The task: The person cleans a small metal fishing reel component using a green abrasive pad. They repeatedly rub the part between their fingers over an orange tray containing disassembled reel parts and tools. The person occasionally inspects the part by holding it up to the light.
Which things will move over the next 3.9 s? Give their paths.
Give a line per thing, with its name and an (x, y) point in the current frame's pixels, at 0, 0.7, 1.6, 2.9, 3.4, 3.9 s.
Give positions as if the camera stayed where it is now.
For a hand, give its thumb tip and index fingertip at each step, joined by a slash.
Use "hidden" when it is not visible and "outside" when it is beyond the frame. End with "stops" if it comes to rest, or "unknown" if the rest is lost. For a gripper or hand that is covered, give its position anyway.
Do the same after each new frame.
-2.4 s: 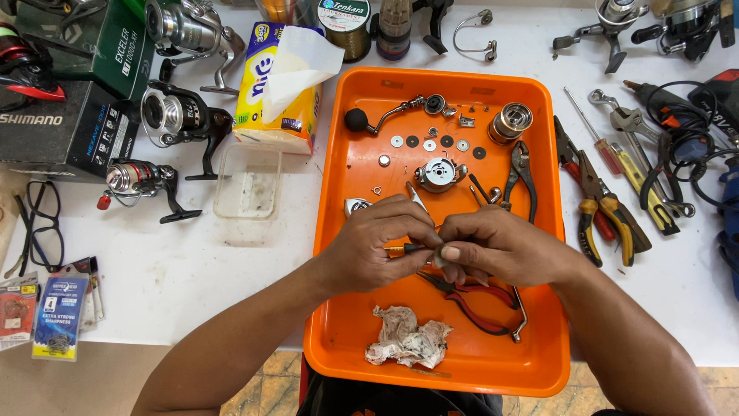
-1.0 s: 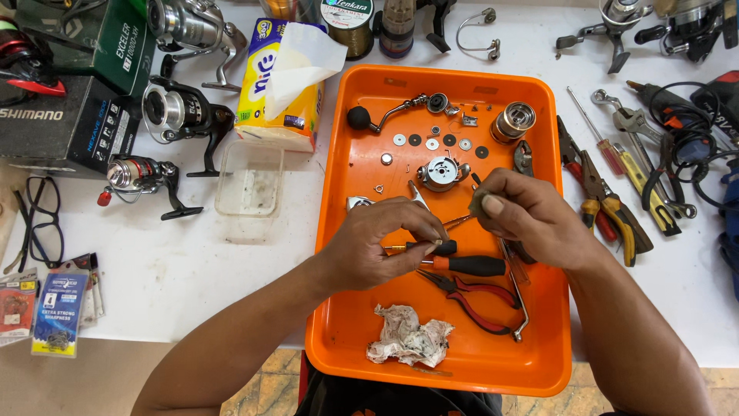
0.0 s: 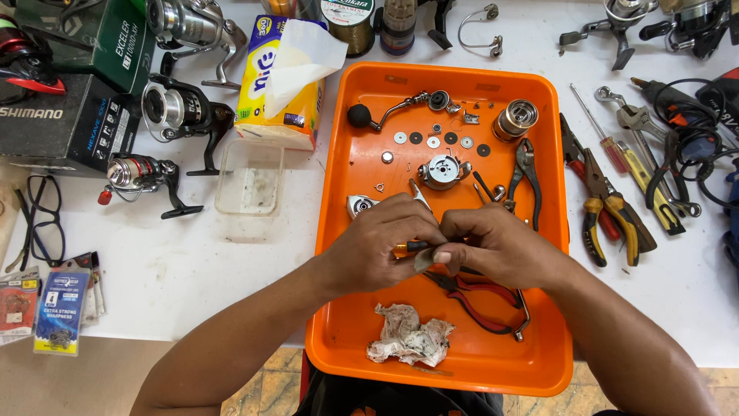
green abrasive pad: (425, 258) (432, 264) (430, 271) (422, 269) (421, 267) (493, 199)
right hand: (435, 249)/(436, 258) (443, 260)/(440, 265) (434, 272)/(457, 273) (430, 270)/(455, 263) (432, 267)/(447, 268) (507, 186)/(501, 207)

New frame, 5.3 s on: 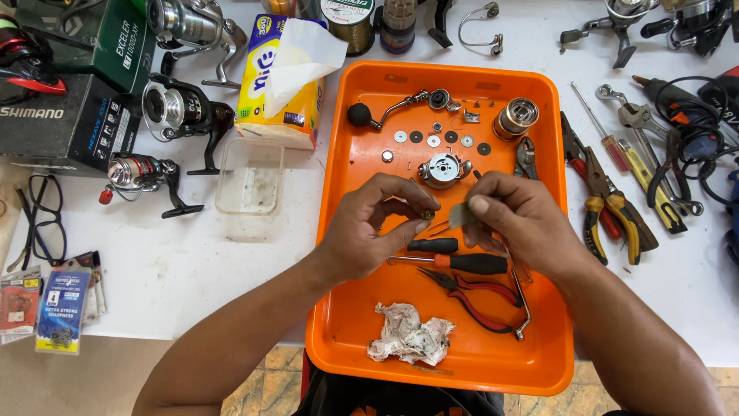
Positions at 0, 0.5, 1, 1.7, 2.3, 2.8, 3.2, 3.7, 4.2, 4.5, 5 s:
green abrasive pad: (461, 215) (443, 238) (442, 218) (452, 226) (454, 228) (454, 231) (451, 230) (451, 219) (451, 215) (458, 212) (447, 222)
left hand: (429, 224)/(427, 197) (440, 229)/(447, 199) (436, 229)/(433, 184) (433, 232)/(432, 236) (430, 232)/(431, 237) (429, 234)/(433, 240) (428, 230)/(434, 238) (426, 218)/(422, 222) (420, 204)/(416, 217) stops
right hand: (473, 199)/(463, 213) (445, 219)/(440, 226) (450, 206)/(450, 211) (445, 232)/(440, 230) (444, 240)/(441, 237) (440, 235)/(438, 233) (440, 240)/(434, 237) (447, 224)/(441, 213) (449, 220)/(444, 211) (451, 220)/(442, 214) (450, 230)/(446, 219)

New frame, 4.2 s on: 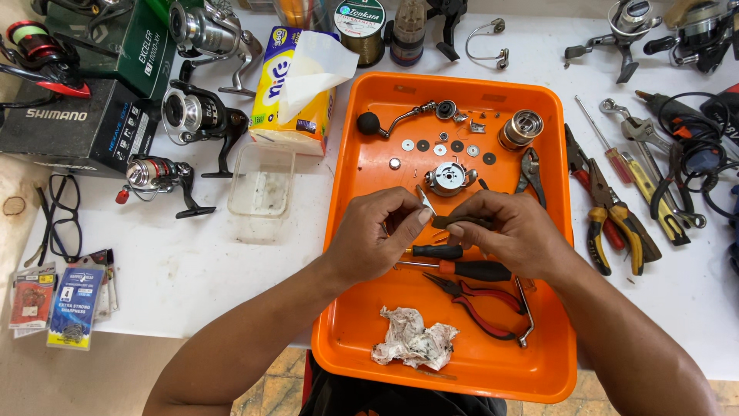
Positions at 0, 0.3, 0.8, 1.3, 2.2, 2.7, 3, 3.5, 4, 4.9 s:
left hand: (428, 209)/(424, 222) (428, 209)/(423, 223) (428, 209)/(423, 222) (427, 209)/(424, 223) (438, 231)/(437, 230) (439, 231)/(434, 234) (429, 212)/(428, 218) (443, 231)/(445, 228) (436, 220)/(434, 220) (448, 207)/(449, 206)

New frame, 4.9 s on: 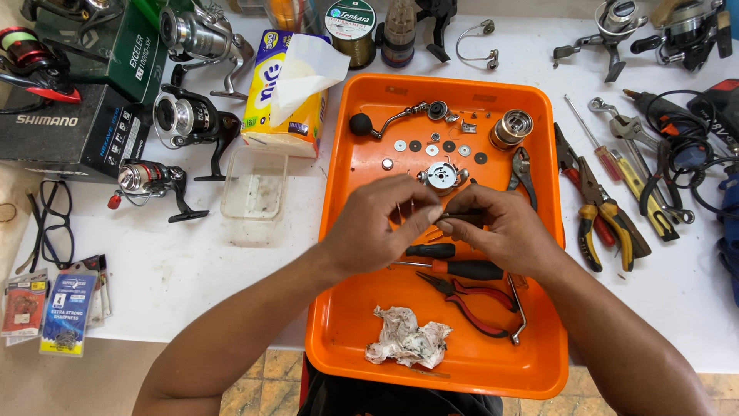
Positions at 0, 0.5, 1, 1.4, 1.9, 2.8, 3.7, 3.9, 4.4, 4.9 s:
green abrasive pad: (460, 217) (454, 216) (445, 214) (450, 215) (460, 217) (453, 224) (450, 222) (452, 219) (447, 223) (446, 222)
left hand: (439, 206)/(440, 205) outside/(380, 0) (360, 64)/(372, 72) (440, 200)/(441, 187) (440, 209)/(440, 212) (428, 220)/(428, 216) (412, 205)/(424, 199) (424, 220)/(431, 204) (425, 229)/(435, 215) (427, 231)/(436, 217)

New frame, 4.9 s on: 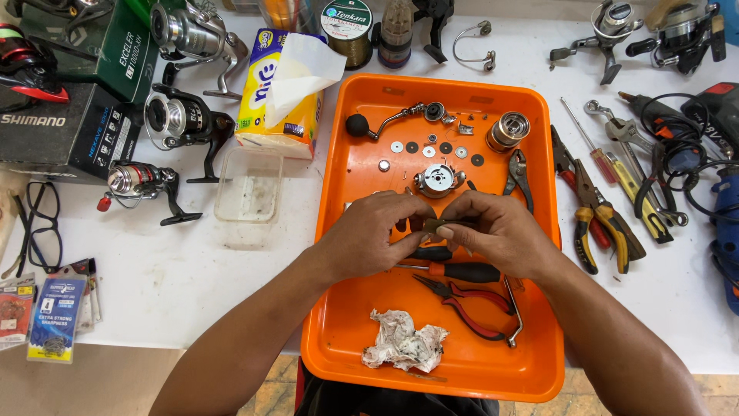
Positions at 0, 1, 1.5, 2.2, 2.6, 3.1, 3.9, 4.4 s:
left hand: (425, 235)/(434, 221) (425, 239)/(432, 226) (423, 239)/(429, 228) (431, 232)/(433, 227) (427, 226)/(426, 232) (426, 222)/(426, 228) (431, 219)/(425, 217) (434, 239)/(433, 219)

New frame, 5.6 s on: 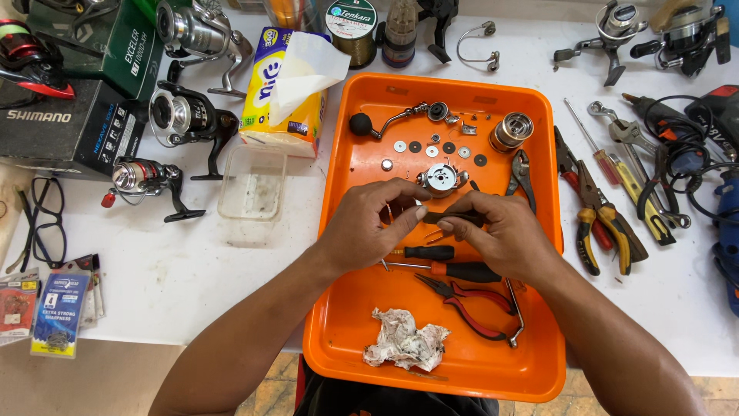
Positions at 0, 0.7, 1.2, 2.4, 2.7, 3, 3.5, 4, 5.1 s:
green abrasive pad: (450, 218) (455, 219) (457, 225) (454, 220) (455, 222) (450, 225) (449, 225) (449, 226) (482, 163)
left hand: (423, 211)/(430, 198) (433, 238)/(439, 214) (433, 230)/(436, 220) (431, 211)/(428, 206) (430, 211)/(428, 208) (430, 213)/(429, 209) (432, 214)/(429, 210) (432, 213)/(428, 210) (426, 211)/(421, 211)
right hand: (444, 219)/(441, 217) (446, 220)/(442, 218) (440, 224)/(442, 222) (447, 222)/(443, 226) (442, 224)/(437, 221) (441, 225)/(435, 225) (443, 227)/(441, 232) (440, 226)/(434, 229) (485, 179)/(479, 172)

